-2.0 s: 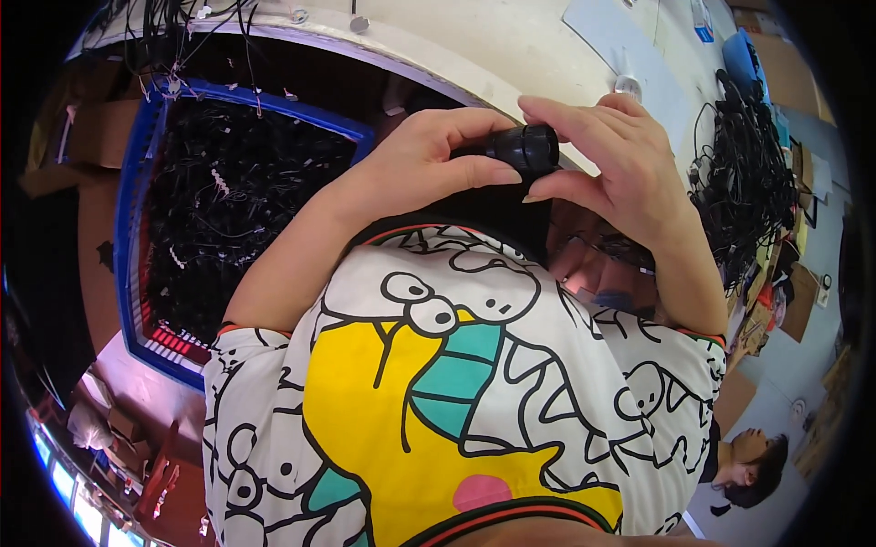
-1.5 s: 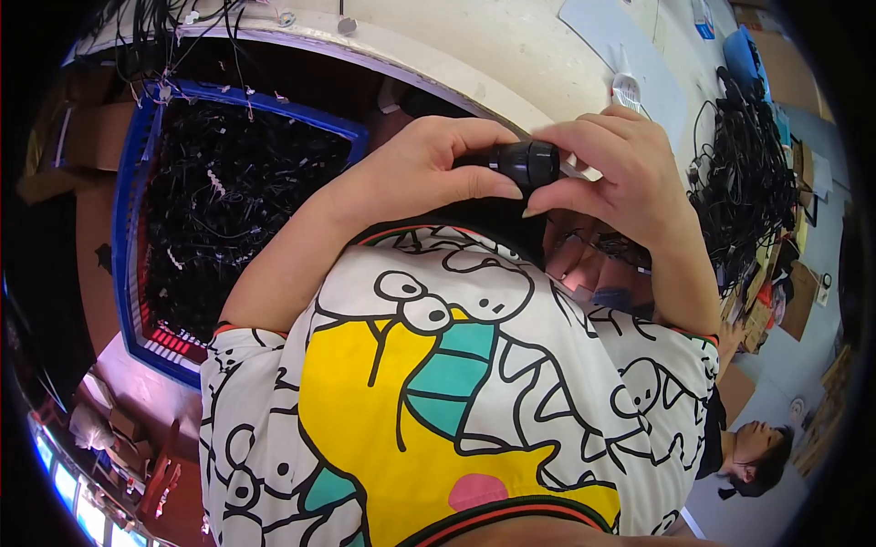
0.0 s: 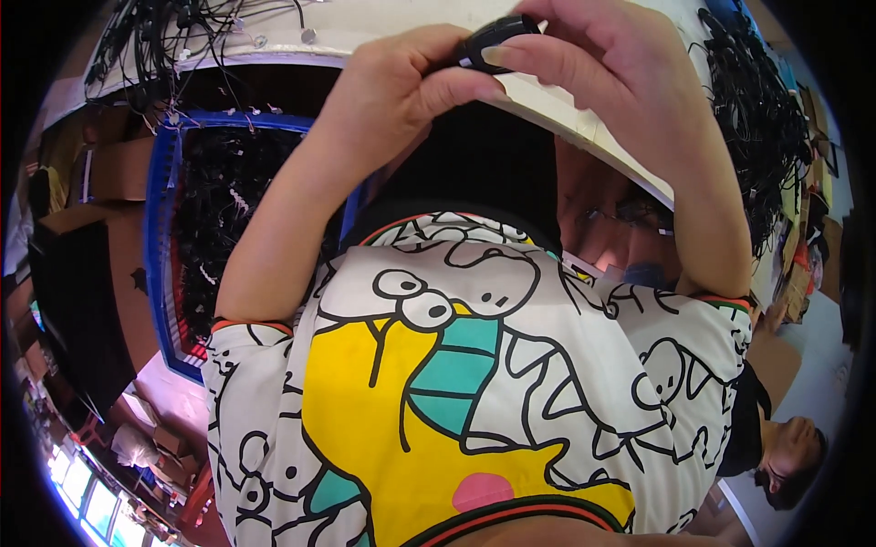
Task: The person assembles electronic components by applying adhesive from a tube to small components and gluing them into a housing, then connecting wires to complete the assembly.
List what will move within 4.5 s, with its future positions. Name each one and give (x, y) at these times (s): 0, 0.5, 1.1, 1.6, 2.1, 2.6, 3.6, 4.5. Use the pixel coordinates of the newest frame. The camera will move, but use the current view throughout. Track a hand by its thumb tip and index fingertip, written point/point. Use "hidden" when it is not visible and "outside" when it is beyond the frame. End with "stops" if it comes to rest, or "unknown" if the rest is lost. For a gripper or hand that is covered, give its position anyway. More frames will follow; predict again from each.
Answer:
black gooseneck lamp with cable: (490, 45) outside hidden hidden hidden hidden hidden hidden
left hand: (494, 87)/(485, 62) outside (464, 23)/(490, 9) (480, 58)/(500, 43) (399, 67)/(411, 49) outside outside unknown
right hand: (510, 45)/(538, 27) (454, 122)/(425, 114) unknown

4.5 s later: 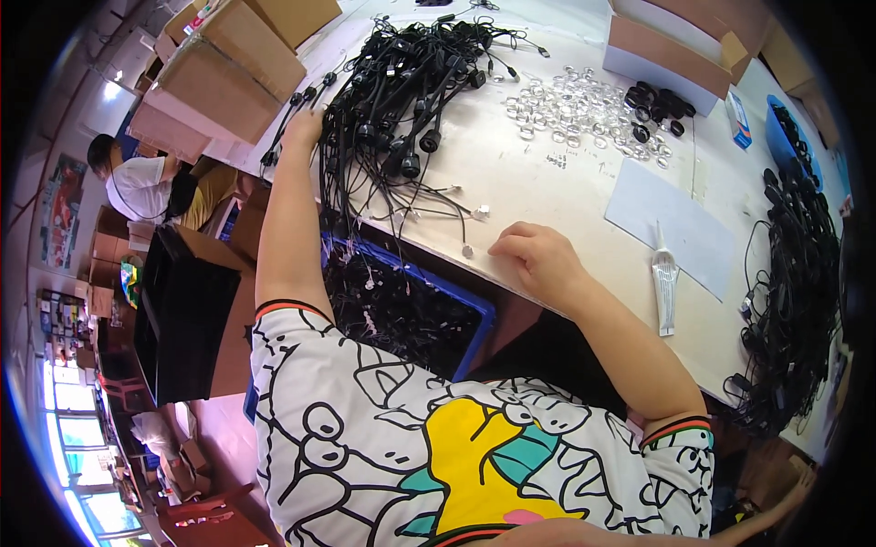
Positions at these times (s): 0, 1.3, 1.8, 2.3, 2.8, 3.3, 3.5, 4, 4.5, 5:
black gooseneck lamp with cable: (326, 109) (467, 309) (533, 314) (583, 331) (586, 344) (525, 326) (505, 312) (468, 323) (579, 363) (560, 361)
left hand: (319, 110)/(312, 111) (401, 291)/(403, 276) (489, 294)/(516, 272) (581, 346)/(589, 324) (573, 353)/(575, 336) (491, 319)/(513, 275) (460, 315)/(483, 263) (426, 314)/(450, 247) (584, 376)/(592, 343) (560, 383)/(571, 349)
right hand: (512, 255)/(500, 255) (519, 356)/(521, 302) (566, 365)/(562, 362) (606, 368)/(624, 335) (582, 375)/(599, 333) (540, 377)/(546, 352) (541, 372)/(540, 357) (544, 380)/(546, 361) (590, 364)/(592, 351) (567, 367)/(569, 361)

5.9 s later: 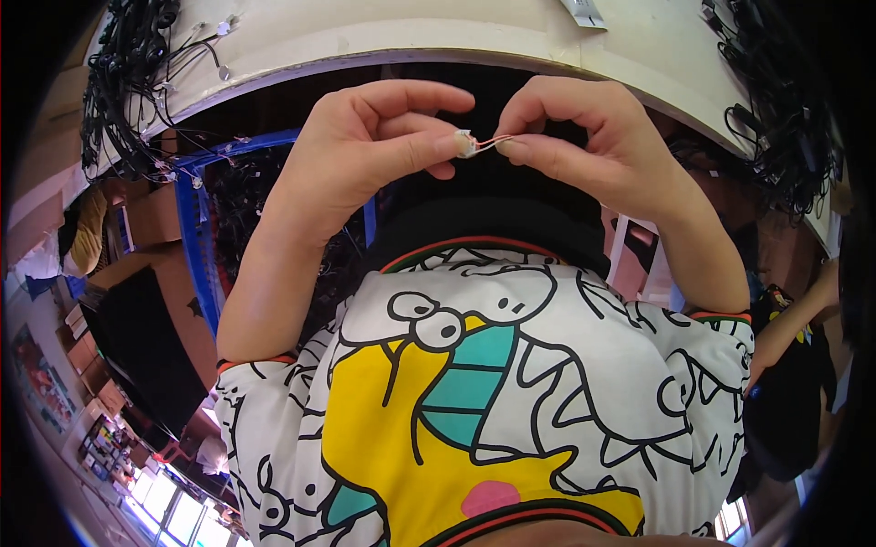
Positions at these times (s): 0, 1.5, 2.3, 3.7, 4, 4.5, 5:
black gooseneck lamp with cable: (498, 141) (490, 168) (479, 112) (460, 121) (455, 133) (485, 145) (344, 134)
left hand: (453, 135)/(461, 108) (466, 164)/(458, 163) (438, 95)/(456, 111) (429, 106)/(438, 116) (422, 120)/(435, 130) (454, 165)/(434, 78) (348, 138)/(369, 123)
right hand: (517, 148)/(515, 141) (520, 167)/(519, 165) (501, 128)/(485, 105) (489, 130)/(469, 113) (479, 136)/(461, 124) (473, 81)/(458, 80) (413, 200)/(397, 200)

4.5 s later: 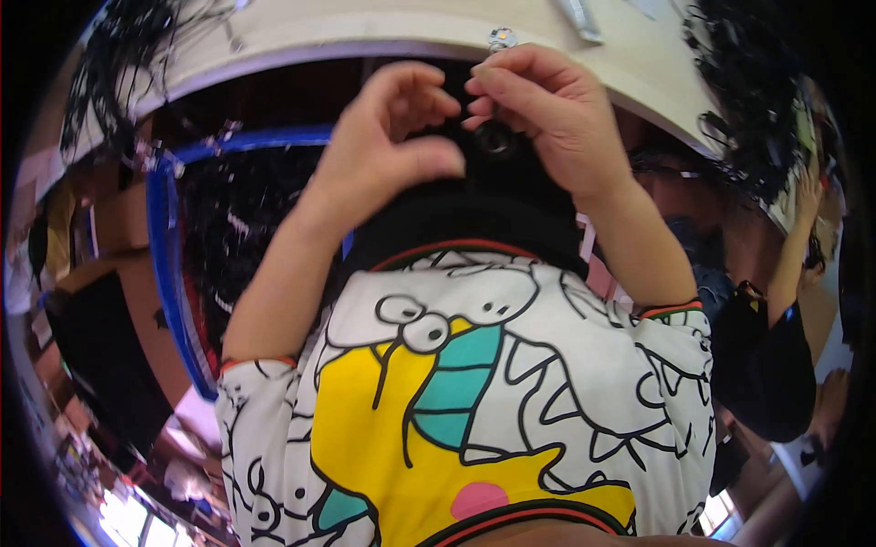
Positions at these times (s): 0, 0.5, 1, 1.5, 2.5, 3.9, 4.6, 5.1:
black gooseneck lamp with cable: (493, 139) (368, 115) (314, 144) (351, 148) (387, 170) (387, 173) (397, 170) (390, 163)
white glue tube with nozzle: (579, 18) (579, 18) (528, 3) (474, 106) (469, 184) (431, 186) (435, 174) (454, 166)
left hand: (461, 158)/(443, 79) (371, 119)/(378, 115) (369, 142)/(348, 139) (396, 154)/(382, 145) (416, 193)/(408, 176) (414, 194)/(418, 176) (408, 199)/(418, 177) (417, 186)/(421, 169)
right hand: (487, 81)/(472, 80) (431, 183)/(418, 181) outside (449, 87)/(471, 106) (454, 178)/(463, 194) (426, 184)/(433, 197) (420, 181)/(442, 194) (438, 176)/(455, 180)

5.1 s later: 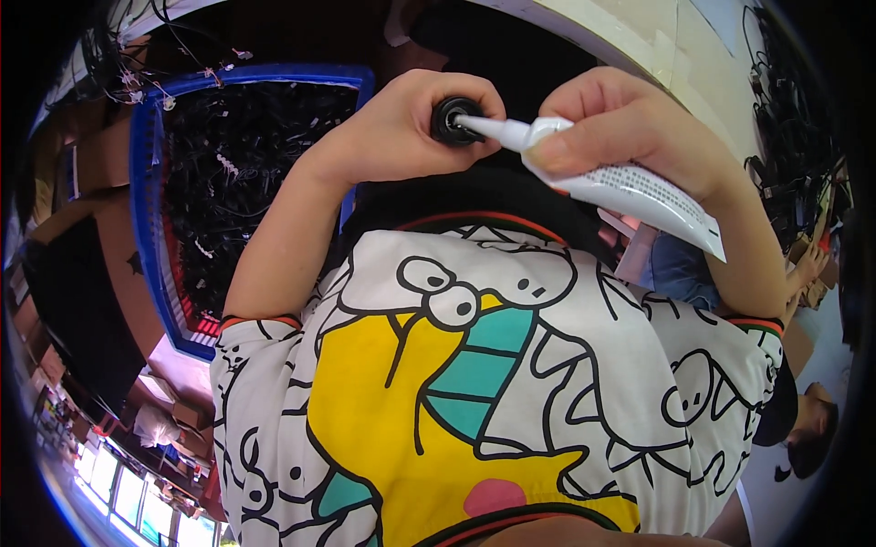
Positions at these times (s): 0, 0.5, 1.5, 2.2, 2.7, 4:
black gooseneck lamp with cable: (456, 120) (478, 89) (363, 24) (390, 34) (355, 16) outside
white glue tube with nozzle: (602, 175) (684, 39) (690, 3) stops
left hand: (482, 156)/(493, 137) (498, 125)/(514, 85) (397, 33)/outside (445, 46)/outside (408, 60)/outside (358, 26)/outside
right hand: (546, 164)/(550, 170) (688, 16)/(668, 16) (391, 124)/(393, 132) (410, 134)/(417, 136) (459, 147)/(464, 131) outside

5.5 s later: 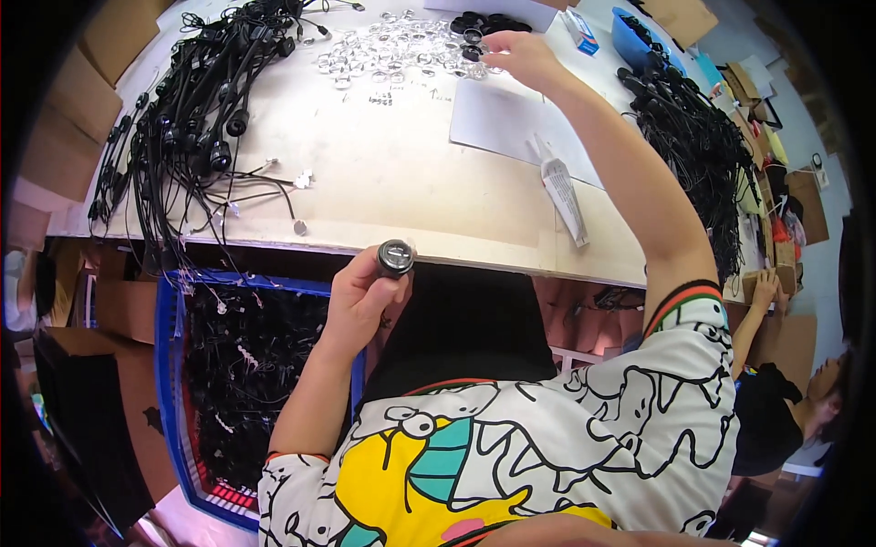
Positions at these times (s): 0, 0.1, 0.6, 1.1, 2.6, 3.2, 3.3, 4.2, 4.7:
black gooseneck lamp with cable: (396, 260) (393, 265) (391, 268) (410, 295) (447, 309) (461, 307) (460, 309) stops
black ring cap: (472, 53) (469, 53) (427, 103) (418, 293) (469, 310) (481, 305) (480, 311) (477, 319) (478, 303)
left hand: (397, 276)/(413, 254) (393, 285)/(412, 257) (394, 292)/(403, 266) (413, 313)/(420, 292) (457, 330)/(460, 301) (468, 331)/(472, 306) stops
right hand: (483, 58)/(484, 42) (467, 58)/(472, 37) (447, 123)/(435, 105) (437, 301)/(409, 278) (485, 322)/(465, 291) (498, 310)/(469, 290) (488, 320)/(467, 296) (493, 318)/(462, 304) (503, 314)/(476, 287)

